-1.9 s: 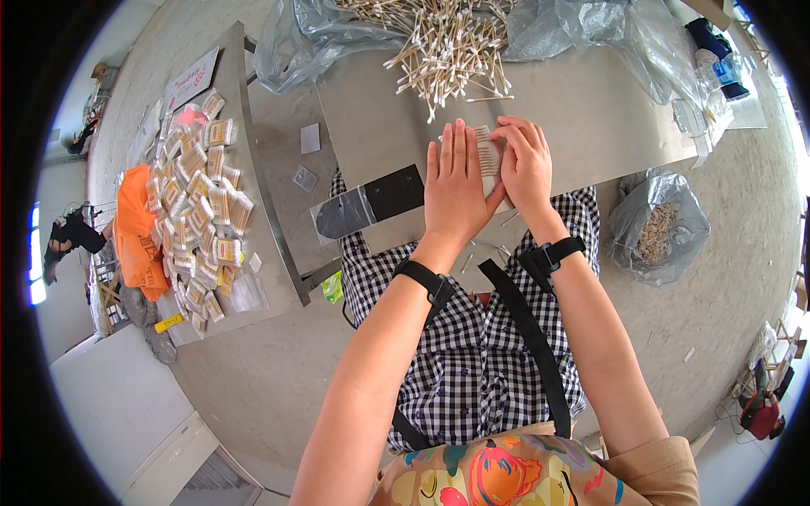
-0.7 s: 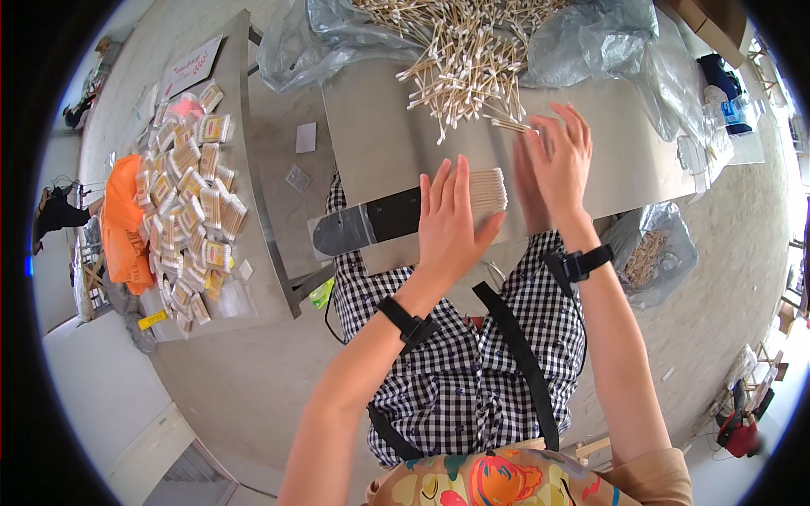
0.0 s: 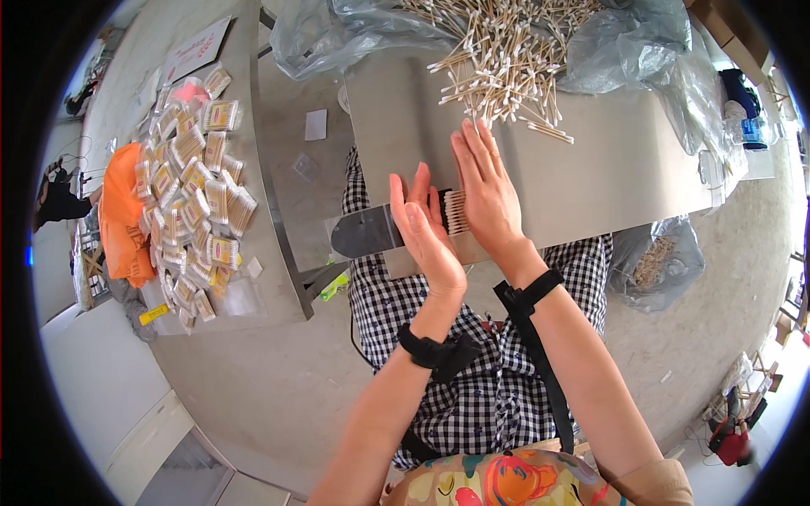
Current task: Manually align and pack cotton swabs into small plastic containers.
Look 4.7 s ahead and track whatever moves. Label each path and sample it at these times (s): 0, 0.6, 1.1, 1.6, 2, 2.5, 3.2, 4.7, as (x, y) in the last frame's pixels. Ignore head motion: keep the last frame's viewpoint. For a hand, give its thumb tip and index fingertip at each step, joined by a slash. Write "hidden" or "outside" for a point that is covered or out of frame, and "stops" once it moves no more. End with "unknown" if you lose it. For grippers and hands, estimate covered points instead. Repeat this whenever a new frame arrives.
bunch of wooden cotton swabs: (466, 210) (453, 214) (432, 212) (409, 222) (410, 222) (406, 224) (388, 228) (388, 228)
small clear plastic bag: (361, 233) (361, 233) (375, 230) (376, 231) (383, 231) (380, 232) (365, 235) (365, 235)
left hand: (405, 204)/(394, 174) (408, 203)/(400, 171) (388, 254)/(371, 198) (389, 252)/(380, 207) (391, 250)/(384, 207) (392, 252)/(382, 209) (313, 248)/(290, 230) (350, 286)/(346, 279)
right hand: (470, 177)/(460, 135) (452, 185)/(441, 147) (431, 177)/(419, 141) (409, 188)/(397, 154) (410, 187)/(399, 153) (402, 191)/(393, 157) (478, 174)/(469, 146) (479, 187)/(479, 160)

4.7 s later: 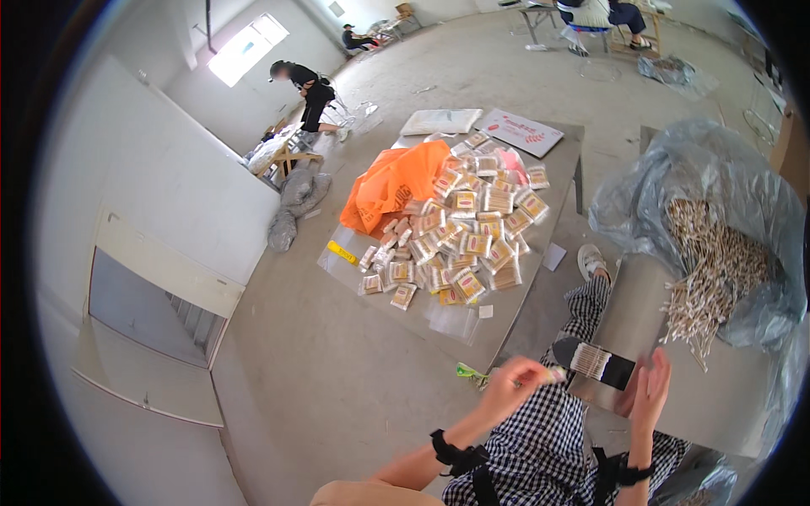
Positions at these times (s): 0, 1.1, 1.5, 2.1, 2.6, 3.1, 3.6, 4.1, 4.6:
yellow paper label: (552, 376) (607, 367) (596, 362) (586, 358) (584, 360) (578, 359) (590, 357) stops
left hand: (542, 376)/(541, 371) (572, 351)/(564, 342) (576, 352)/(566, 348) (575, 352)/(567, 350) (577, 350)/(566, 347) (575, 351)/(566, 350) (643, 366)/(652, 346) (659, 344)/(670, 335) (639, 350)/(646, 337)
right hand: (644, 372)/(654, 355) (611, 371)/(619, 369) (602, 365)/(612, 363) (590, 365)/(601, 365) (630, 357)/(631, 346) (618, 355)/(627, 338) (691, 373)/(709, 355) (684, 353)/(692, 329) (665, 383)/(673, 369)

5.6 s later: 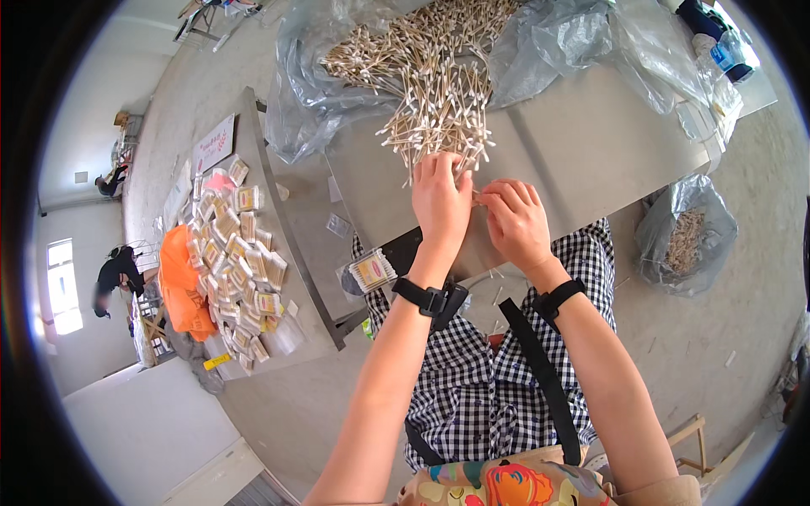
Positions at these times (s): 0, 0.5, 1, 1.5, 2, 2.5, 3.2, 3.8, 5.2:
bunch of wooden cotton swabs: hidden (467, 208) (462, 217) (462, 210) (471, 211) (462, 209) (445, 201) (461, 220) (457, 202)
left hand: (469, 174)/(456, 163) (455, 220)/(454, 203) (442, 223)/(446, 199) (420, 213)/(417, 209) (469, 215)/(468, 205) (446, 222)/(443, 213) (425, 215)/(423, 210) (455, 235)/(453, 231) (492, 230)/(438, 185)
right hand: (492, 210)/(486, 199) (492, 215)/(474, 184) (488, 219)/(475, 202) (488, 209)/(481, 194) (493, 217)/(479, 186) (493, 209)/(483, 193) (503, 195)/(498, 188) (479, 209)/(463, 203) (495, 205)/(492, 199)

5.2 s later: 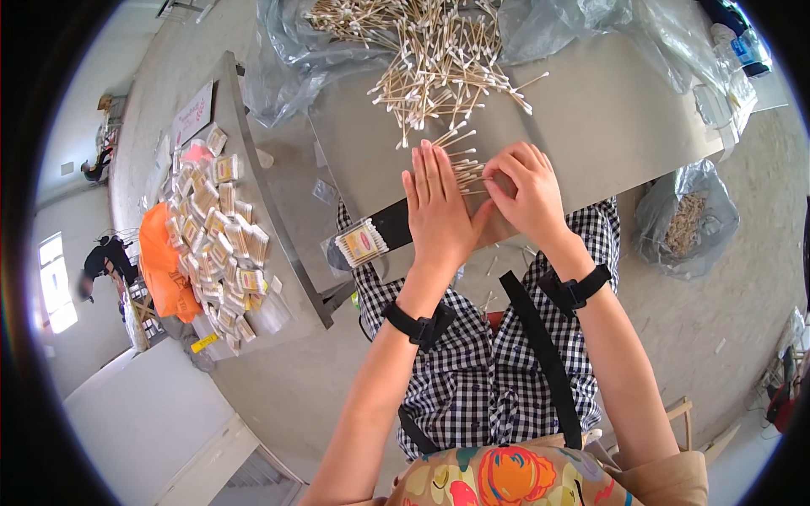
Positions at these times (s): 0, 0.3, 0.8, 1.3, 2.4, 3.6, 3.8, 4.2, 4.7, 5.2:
bunch of wooden cotton swabs: (456, 167) (465, 165) (470, 167) (469, 150) (455, 173) (469, 179) stops
left hand: (493, 199)/(435, 148) (501, 197)/(440, 146) (500, 212)/(438, 155) (511, 178)/(445, 124) (377, 176)/(380, 151) (426, 185)/(424, 153) (406, 183)/(399, 152) (404, 172)/(403, 141) (464, 234)/(460, 198) unknown
right hand: (498, 172)/(496, 166) (508, 168)/(513, 167) (719, 248)/(723, 242) (527, 148)/(524, 129) (529, 133)/(514, 112) (473, 202)/(494, 133) (501, 164)/(525, 118) (521, 137)/(525, 109) (490, 194)/(490, 191) (493, 187)/(494, 191)

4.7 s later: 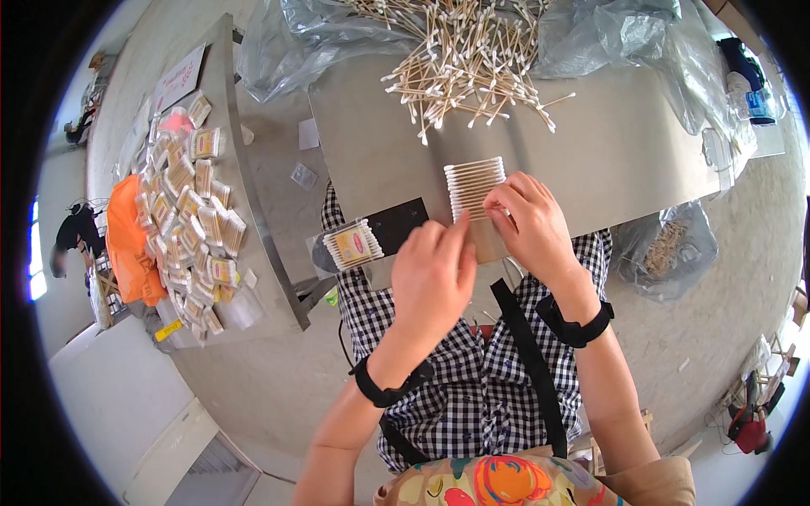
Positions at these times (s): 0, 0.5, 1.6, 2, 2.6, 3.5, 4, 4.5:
right hand: (497, 207)/(498, 204) (500, 200)/(500, 203) (683, 288)/(691, 277) (620, 216)/(626, 192) (515, 199)/(516, 209) (519, 195)/(512, 201) (520, 188)/(512, 190) (522, 185)/(511, 181)

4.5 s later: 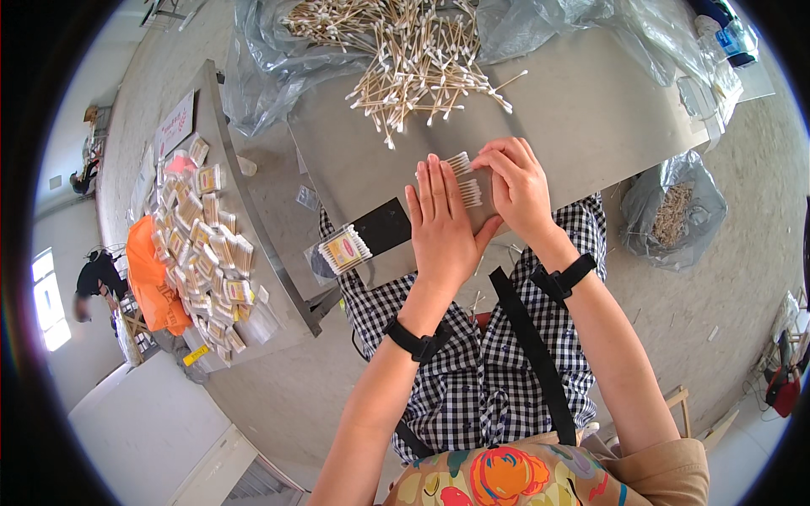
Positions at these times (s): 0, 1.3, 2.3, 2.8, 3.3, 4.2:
bunch of wooden cotton swabs: (344, 249) (344, 249) (344, 249) (344, 249) (344, 249) (367, 246)
small clear plastic bag: (333, 254) (333, 254) (333, 254) (333, 254) (333, 254) (363, 248)
yellow paper label: (343, 249) (343, 249) (343, 249) (343, 249) (343, 249) (367, 246)
bunch of wooden cotton swabs: hidden (462, 188) (451, 206) (406, 218) (401, 223) hidden
right hand: (494, 171)/(481, 168) (494, 170)/(477, 163) (453, 168)/(433, 134) (401, 190)/(382, 158) (396, 193)/(376, 161) (359, 217)/(336, 186)

